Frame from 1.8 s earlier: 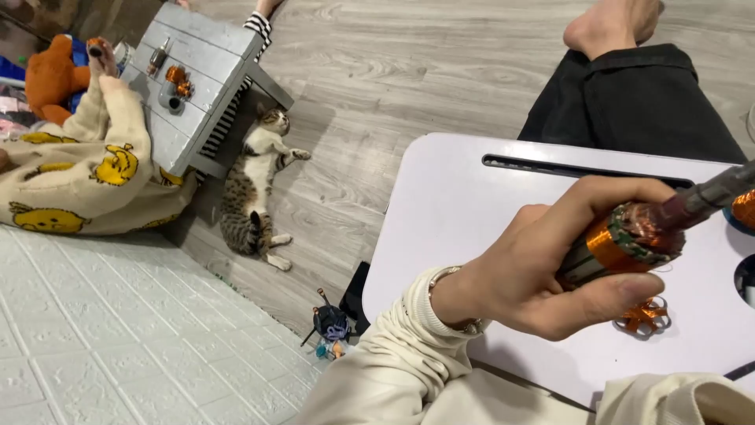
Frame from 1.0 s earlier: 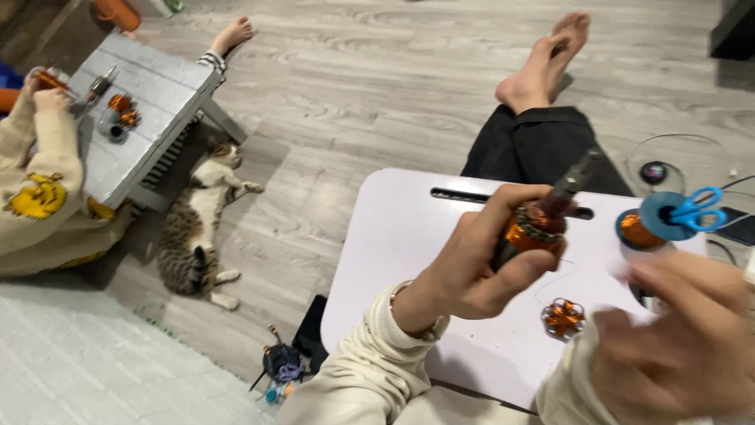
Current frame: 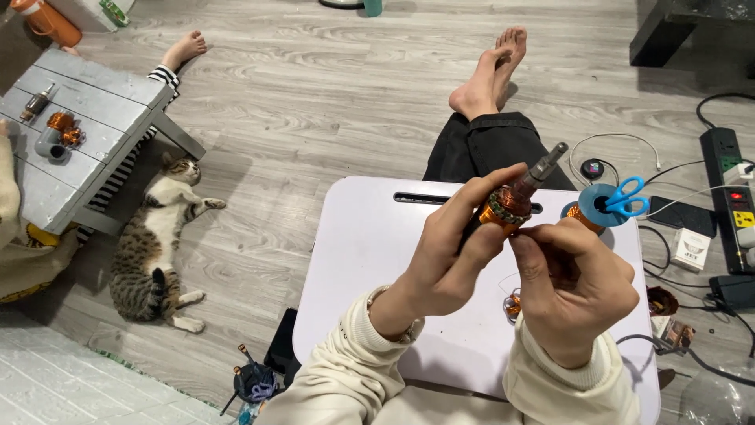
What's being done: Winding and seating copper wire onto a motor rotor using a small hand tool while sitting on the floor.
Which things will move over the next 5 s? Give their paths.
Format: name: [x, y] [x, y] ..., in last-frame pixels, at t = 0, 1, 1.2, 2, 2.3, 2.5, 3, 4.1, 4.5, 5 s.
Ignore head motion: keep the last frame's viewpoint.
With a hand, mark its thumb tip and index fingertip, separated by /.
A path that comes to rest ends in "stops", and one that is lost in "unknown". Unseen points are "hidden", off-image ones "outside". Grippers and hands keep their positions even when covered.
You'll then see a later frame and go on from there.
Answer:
motor rotor with copper windings and steel shaft: [507, 208] [507, 209] [508, 210] [519, 214] [513, 216] [510, 214] [504, 213] [500, 223] [509, 221] [514, 213]
left hand: [499, 229]/[518, 169] [483, 231]/[516, 175] [493, 245]/[516, 176] [493, 231]/[528, 183] [481, 221]/[511, 177] [478, 219]/[512, 183] [485, 254]/[504, 185] [483, 253]/[502, 194] [497, 251]/[515, 188] [495, 235]/[522, 186]
right hand: [517, 234]/[533, 235] [507, 241]/[524, 231] [509, 242]/[522, 226] [516, 249]/[527, 239] [510, 249]/[529, 242] [509, 243]/[524, 233] [510, 239]/[522, 237] [506, 240]/[517, 239] [522, 244]/[532, 238] [520, 241]/[530, 238]

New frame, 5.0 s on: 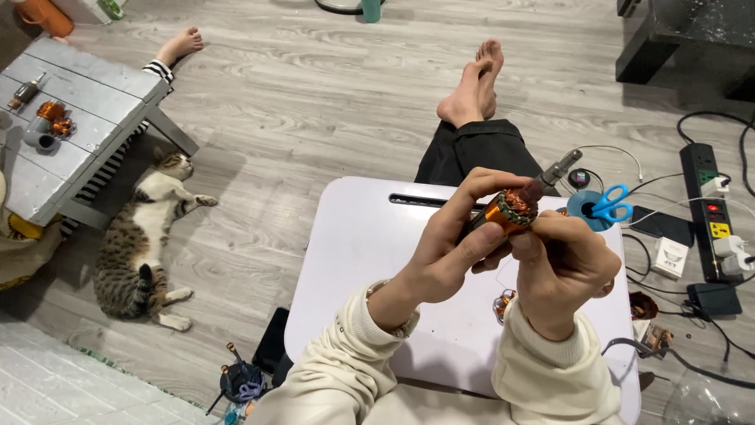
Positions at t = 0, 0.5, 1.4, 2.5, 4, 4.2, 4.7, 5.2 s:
left hand: [497, 229]/[522, 184] [495, 242]/[522, 180] [487, 241]/[514, 186] [494, 243]/[516, 194] [499, 228]/[521, 179] [492, 225]/[522, 180] [503, 243]/[523, 188] [505, 234]/[522, 180]
right hand: [518, 237]/[527, 235] [506, 236]/[519, 234] [504, 231]/[508, 243] [501, 242]/[519, 238] [531, 230]/[540, 228] [520, 234]/[528, 222] [518, 240]/[527, 223] [537, 228]/[542, 231]

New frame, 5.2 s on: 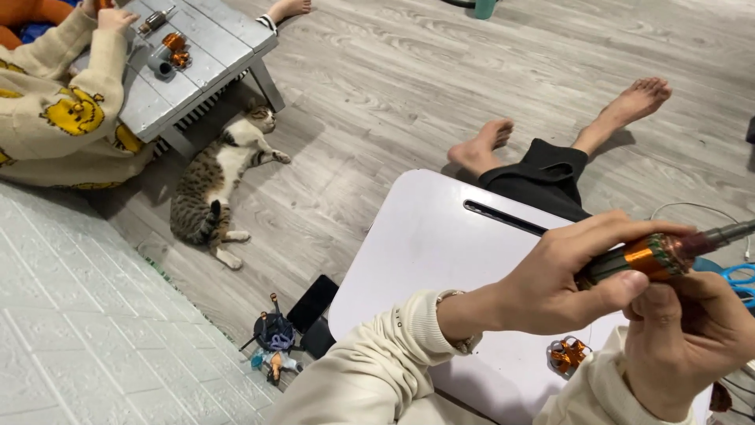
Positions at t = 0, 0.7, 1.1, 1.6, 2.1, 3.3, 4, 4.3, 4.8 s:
motor rotor with copper windings and steel shaft: [655, 256] [659, 250] [636, 252] [631, 252] [639, 263] [635, 260] [647, 258] [650, 265] [652, 267]
small copper wire coil on a spoked core: [567, 355] [567, 355] [567, 355] [567, 355] [567, 355] [567, 355] [575, 360] [576, 361] [578, 367]
left hand: [635, 286]/[677, 232] [637, 272]/[676, 221] [615, 259]/[662, 226] [617, 277]/[660, 228] [656, 299]/[669, 234] [622, 287]/[659, 231] [620, 277]/[671, 230] [632, 284]/[679, 235] [630, 266]/[673, 231]
right hand: [656, 285]/[659, 289] [660, 278]/[662, 293] [623, 281]/[633, 284] [619, 283]/[629, 288] [629, 294]/[644, 286] [636, 281]/[630, 293] [634, 287]/[644, 289] [633, 292]/[654, 287] [634, 295]/[653, 285]

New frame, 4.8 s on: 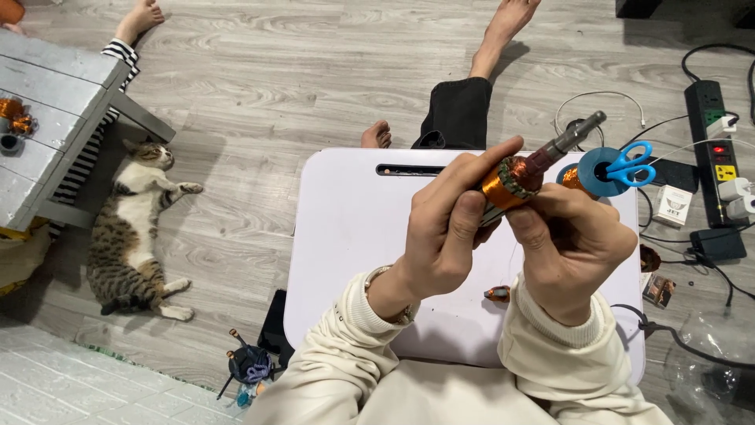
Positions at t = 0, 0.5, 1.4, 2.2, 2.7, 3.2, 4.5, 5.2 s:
motor rotor with copper windings and steel shaft: [512, 183] [514, 185] [507, 192] [505, 202] [504, 197] [516, 189] [509, 191] [500, 204]
small copper wire coil on a spoked core: [498, 294] [486, 327] stops
left hand: [483, 192]/[511, 145] [500, 203]/[519, 152] [486, 230]/[515, 163] [488, 239]/[513, 173] [482, 216]/[513, 170] [488, 201]/[515, 160] [480, 205]/[516, 163] [480, 241]/[506, 175]
right hand: [514, 213]/[525, 197] [509, 217]/[523, 198] [504, 222]/[519, 203] [508, 227]/[518, 213] [507, 226]/[516, 213] [517, 217]/[527, 199] [514, 224]/[523, 201] [506, 234]/[518, 212]

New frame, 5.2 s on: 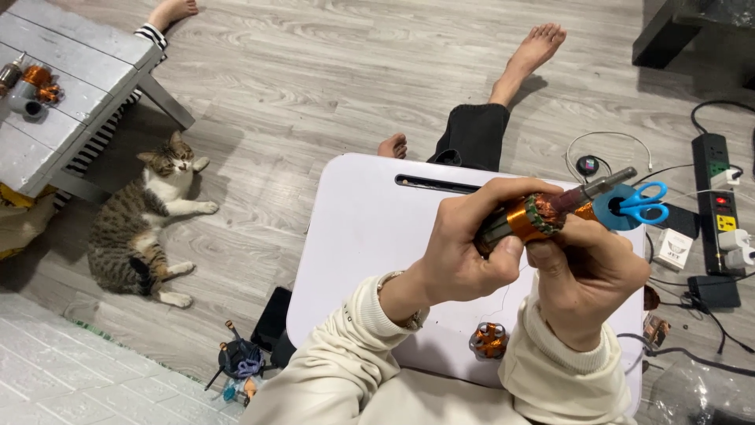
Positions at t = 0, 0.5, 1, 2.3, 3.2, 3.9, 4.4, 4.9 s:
motor rotor with copper windings and steel shaft: [533, 216] [542, 207] [543, 206] [522, 207] [529, 190] [532, 205] [528, 202] [539, 199]
left hand: [512, 249]/[547, 188] [523, 244]/[544, 183] [520, 230]/[541, 182] [523, 227]/[528, 206] [508, 214]/[547, 163] [525, 233]/[551, 180] [522, 224]/[546, 178] [526, 219]/[544, 177]
right hand: [533, 246]/[548, 226] [551, 229]/[562, 218] [548, 227]/[557, 217] unknown

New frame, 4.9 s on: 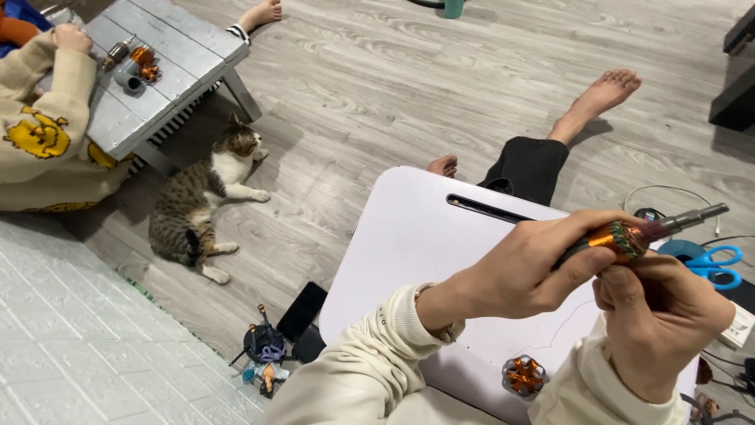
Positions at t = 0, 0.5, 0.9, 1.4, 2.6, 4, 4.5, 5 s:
motor rotor with copper windings and steel shaft: [618, 242] [619, 239] [639, 240] [627, 238] [631, 235] [635, 231] [602, 255] [633, 230]
left hand: [607, 259]/[633, 220] [608, 262]/[632, 221] [603, 255]/[628, 210] [603, 256]/[631, 217] [612, 265]/[633, 216] [616, 265]/[624, 225] [615, 275]/[608, 264] [617, 267]/[630, 222]
right hand: [609, 264]/[615, 277] [615, 260]/[619, 269] [638, 257]/[629, 249] [629, 259]/[633, 254] [635, 255]/[627, 246] [648, 257]/[641, 258] unknown

